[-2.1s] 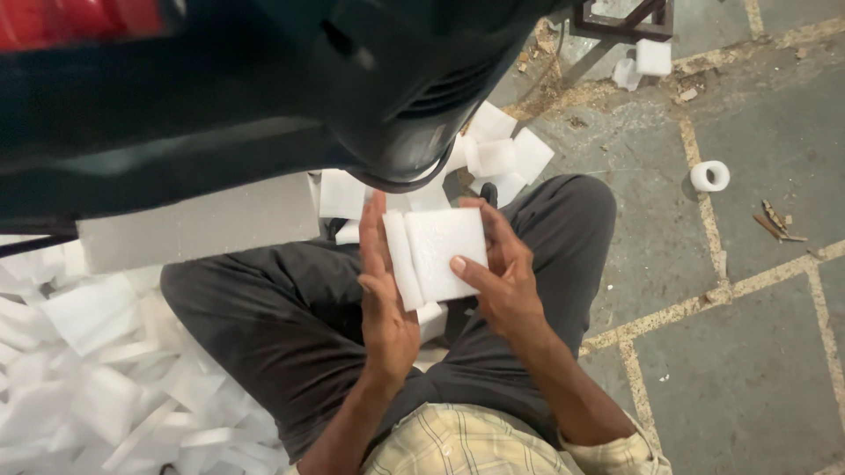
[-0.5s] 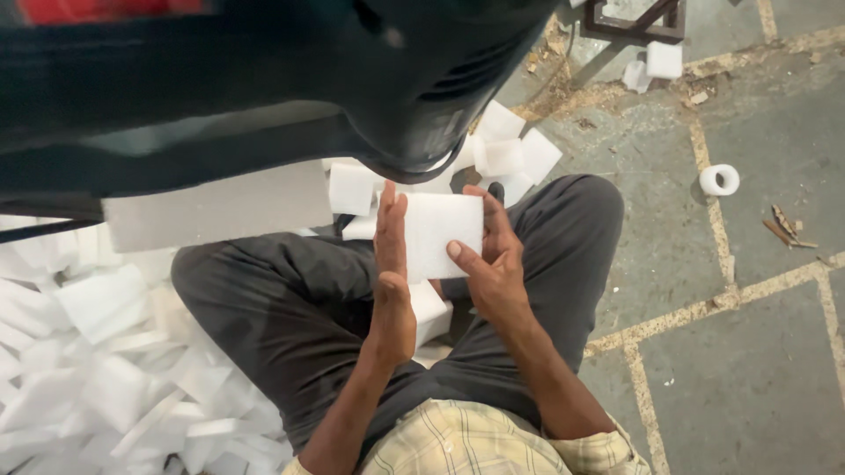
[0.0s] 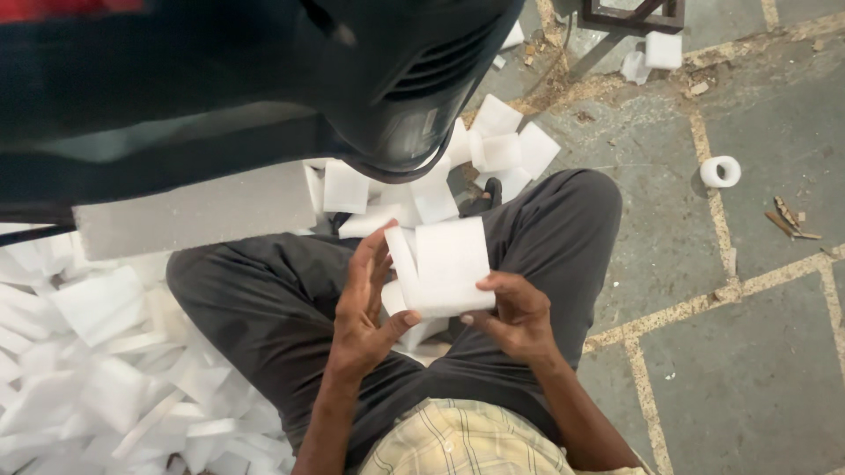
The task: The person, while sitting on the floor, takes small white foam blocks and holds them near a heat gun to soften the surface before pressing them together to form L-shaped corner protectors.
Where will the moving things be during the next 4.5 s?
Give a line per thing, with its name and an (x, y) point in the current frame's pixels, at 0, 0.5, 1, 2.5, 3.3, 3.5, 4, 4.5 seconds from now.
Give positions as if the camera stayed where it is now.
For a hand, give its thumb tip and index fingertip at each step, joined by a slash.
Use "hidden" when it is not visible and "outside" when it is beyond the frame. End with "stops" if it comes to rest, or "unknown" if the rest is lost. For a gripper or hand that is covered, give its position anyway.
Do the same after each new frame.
white foam corner protector: (442, 267) (451, 268) (437, 201) (448, 264) (440, 194) (416, 190) (425, 220) (431, 258)
left hand: (420, 318)/(381, 231) (437, 318)/(392, 234) (417, 248)/(374, 177) (422, 283)/(412, 239) (370, 260)/(391, 231) (342, 251)/(368, 205) (381, 284)/(389, 256) (416, 295)/(396, 247)
right hand: (468, 319)/(479, 283) (485, 279)/(492, 212) (468, 201)/(475, 135) (468, 258)/(471, 212) (470, 244)/(455, 236) (452, 221)/(437, 233) (474, 273)/(469, 266) (477, 311)/(475, 310)

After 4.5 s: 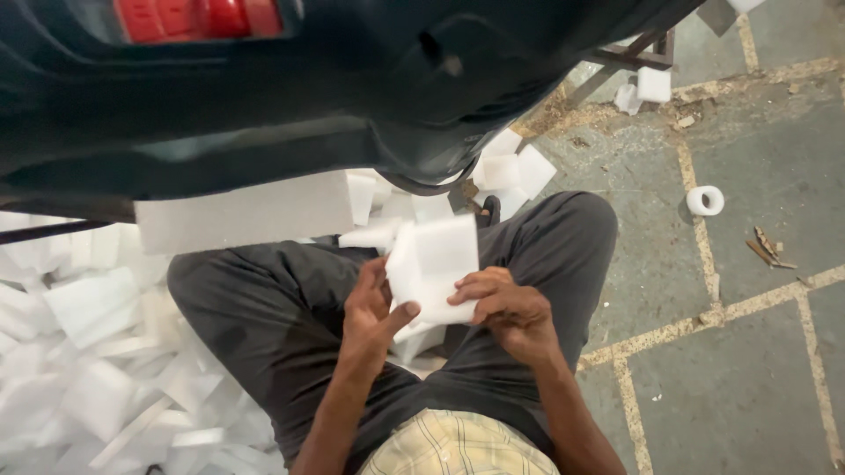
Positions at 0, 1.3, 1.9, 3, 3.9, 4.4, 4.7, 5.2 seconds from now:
white foam corner protector: (434, 270) (436, 240) (408, 260) (426, 261) hidden hidden hidden hidden
joined pair of white foam squares: hidden hidden hidden hidden hidden hidden (473, 167) (393, 241)
left hand: (419, 306)/(399, 259) (417, 268)/(396, 215) (410, 327)/(362, 243) (378, 284)/(368, 269) (417, 353)/(416, 296) (421, 326)/(413, 293) (398, 288)/(392, 272) (359, 240)/(347, 211)
right hand: (477, 323)/(477, 322) (484, 292)/(481, 295) (467, 298)/(455, 296) (478, 290)/(458, 272) (496, 169)/(518, 147) (488, 179)/(489, 169) (495, 173)/(484, 165) (437, 270)/(424, 242)

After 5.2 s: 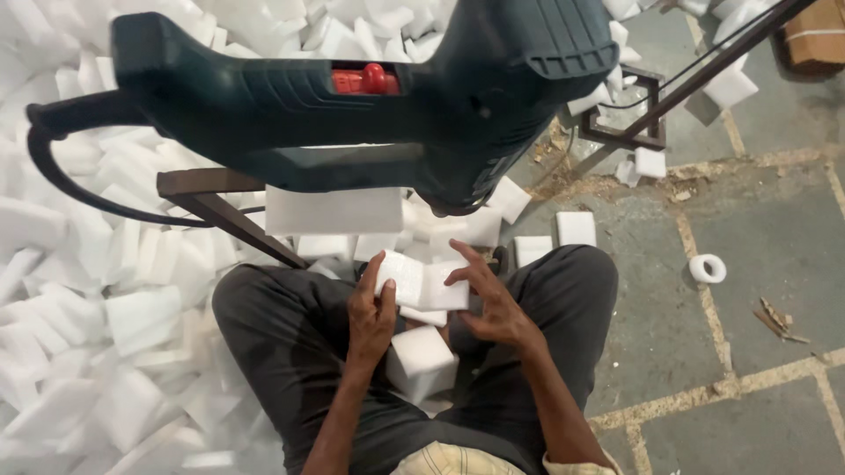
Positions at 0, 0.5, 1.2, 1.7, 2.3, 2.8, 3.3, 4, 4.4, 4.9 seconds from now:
joined pair of white foam squares: (422, 282) (453, 231) (425, 309) (358, 330) (353, 369) (356, 386) (365, 385) (364, 352) (350, 330) (337, 312)
white foam square: hidden hidden hidden (577, 389) (502, 385) (537, 294) (557, 235) (503, 251) (621, 213) hidden
left hand: (391, 280)/(382, 252) (406, 226)/(408, 248) (417, 333)/(391, 278) (391, 341)/(375, 314) (373, 347)/(360, 328) (375, 344)/(367, 331) (374, 351)/(371, 344) (382, 336)/(388, 332) (359, 329)/(372, 324) (342, 313)/(344, 305)
right hand: (461, 313)/(452, 285) (464, 259)/(501, 188) (451, 343)/(457, 307) (625, 334)/(618, 329) (497, 390)/(508, 383) (515, 302)/(530, 300) (559, 235)/(564, 235) (518, 250)/(523, 247) (605, 230)/(600, 224) (525, 279)/(535, 275)

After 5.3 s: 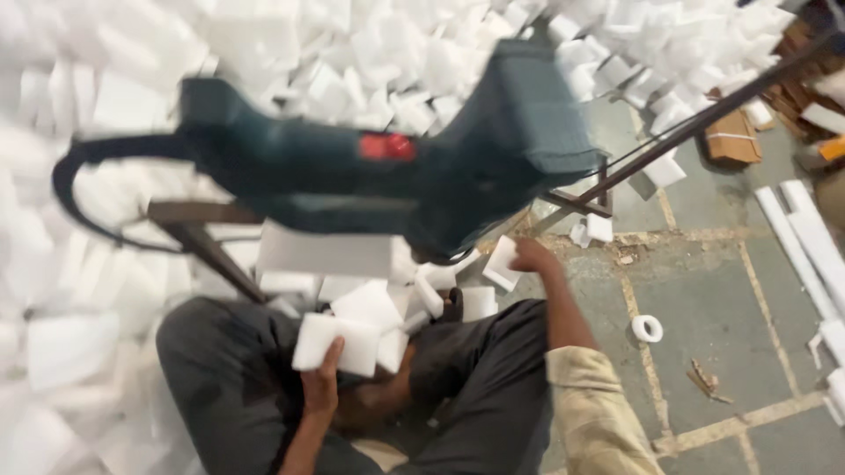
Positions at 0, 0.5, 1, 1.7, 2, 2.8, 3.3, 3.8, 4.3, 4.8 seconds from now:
joined pair of white foam squares: (337, 344) (328, 334) (333, 338) (381, 366) (378, 381) hidden hidden hidden hidden (365, 382)
L-shaped white foam piece: hidden (410, 288) (434, 279) (464, 249) (514, 239) (592, 273) (592, 272) (591, 275) (608, 282) (603, 277)
white foam square: hidden hidden hidden hidden hidden hidden hidden (444, 283) (449, 254) (501, 318)
left hand: (338, 341)/(334, 328) (328, 330)/(323, 317) (330, 333)/(325, 307) (372, 364)/(366, 341) (390, 379)/(373, 353) (474, 283)/(478, 230) (464, 264)/(465, 232) (431, 292)/(428, 244) (458, 275)/(438, 255) (498, 334)/(485, 312)
right hand: (507, 269)/(516, 265) (425, 295)/(435, 291) (448, 293)/(444, 275) (466, 256)/(470, 244) (536, 254)/(536, 245) (613, 302)/(602, 282) (614, 305)/(606, 286) (614, 306)/(605, 287) (621, 315)/(614, 295) (618, 309)/(612, 290)

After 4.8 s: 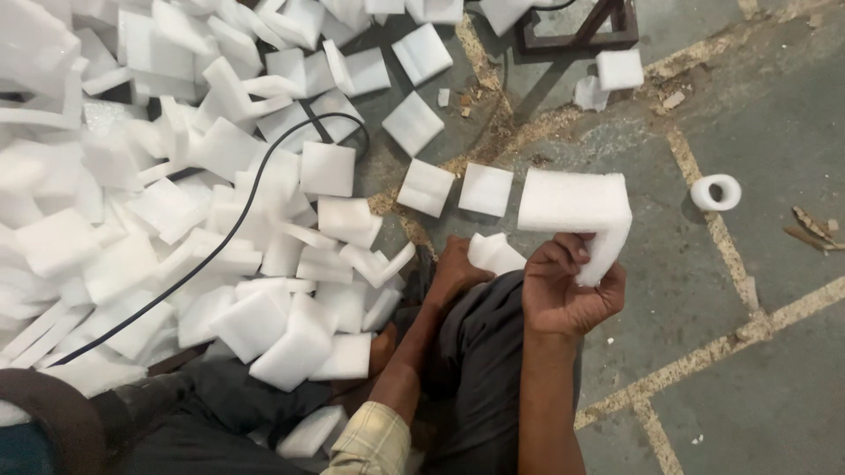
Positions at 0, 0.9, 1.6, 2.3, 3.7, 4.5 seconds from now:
L-shaped white foam piece: (584, 211) (592, 203) (621, 219) (590, 203) (338, 296) hidden
white foam square: (425, 187) (425, 187) (425, 187) (459, 178) hidden hidden
white foam square: (486, 189) (486, 189) (530, 195) (478, 191) hidden hidden
white foam square: (494, 253) (450, 218) (530, 211) (494, 211) (294, 343) hidden
left hand: (492, 277)/(476, 250) (447, 226)/(434, 199) (537, 216)/(510, 181) (495, 218)/(434, 166) (308, 352)/(266, 340) (236, 465)/(215, 464)
right hand: (611, 259)/(600, 230) (630, 253)/(614, 226) (646, 272)/(630, 246) (623, 258)/(612, 240) (334, 312)/(318, 284) (358, 340)/(371, 285)

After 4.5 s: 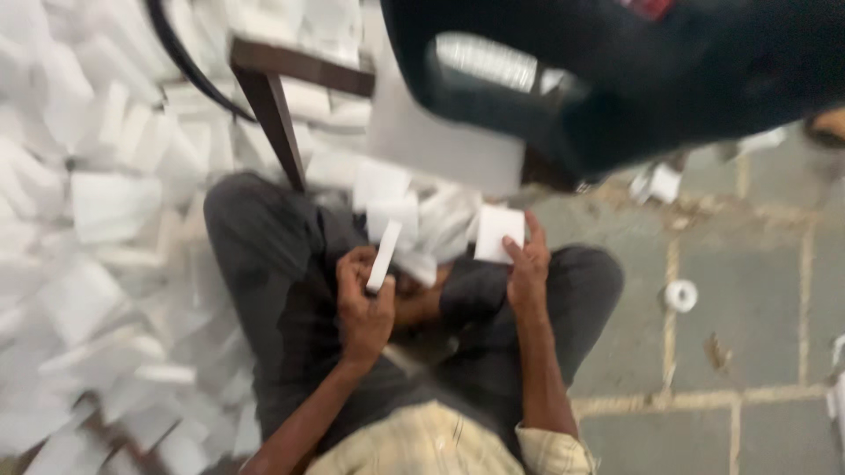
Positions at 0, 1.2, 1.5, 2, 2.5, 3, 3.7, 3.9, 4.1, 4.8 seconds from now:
white foam square: (384, 256) (409, 272) (427, 263) (441, 272) (459, 273) (496, 223) (480, 224) (469, 251) (462, 269) (469, 270)
white foam square: (499, 234) (446, 274) (467, 271) (464, 275) (478, 282) (528, 232) (495, 234) (484, 261) (486, 281) (509, 285)
left hand: (389, 278)/(375, 268) (414, 275)/(411, 239) (437, 297)/(422, 228) (447, 306)/(441, 236) (444, 279)/(447, 226) (430, 221)/(475, 168) (480, 243)/(473, 184) (456, 262)/(463, 208) (459, 270)/(453, 223) (477, 318)/(461, 232)
right hand: (503, 240)/(521, 209) (450, 288)/(460, 249) (471, 278)/(483, 239) (469, 279)/(477, 245) (483, 286)/(491, 259) (531, 237)/(550, 195) (500, 236)/(520, 206) (491, 267)/(510, 230) (491, 294)/(515, 258) (527, 284)/(533, 250)

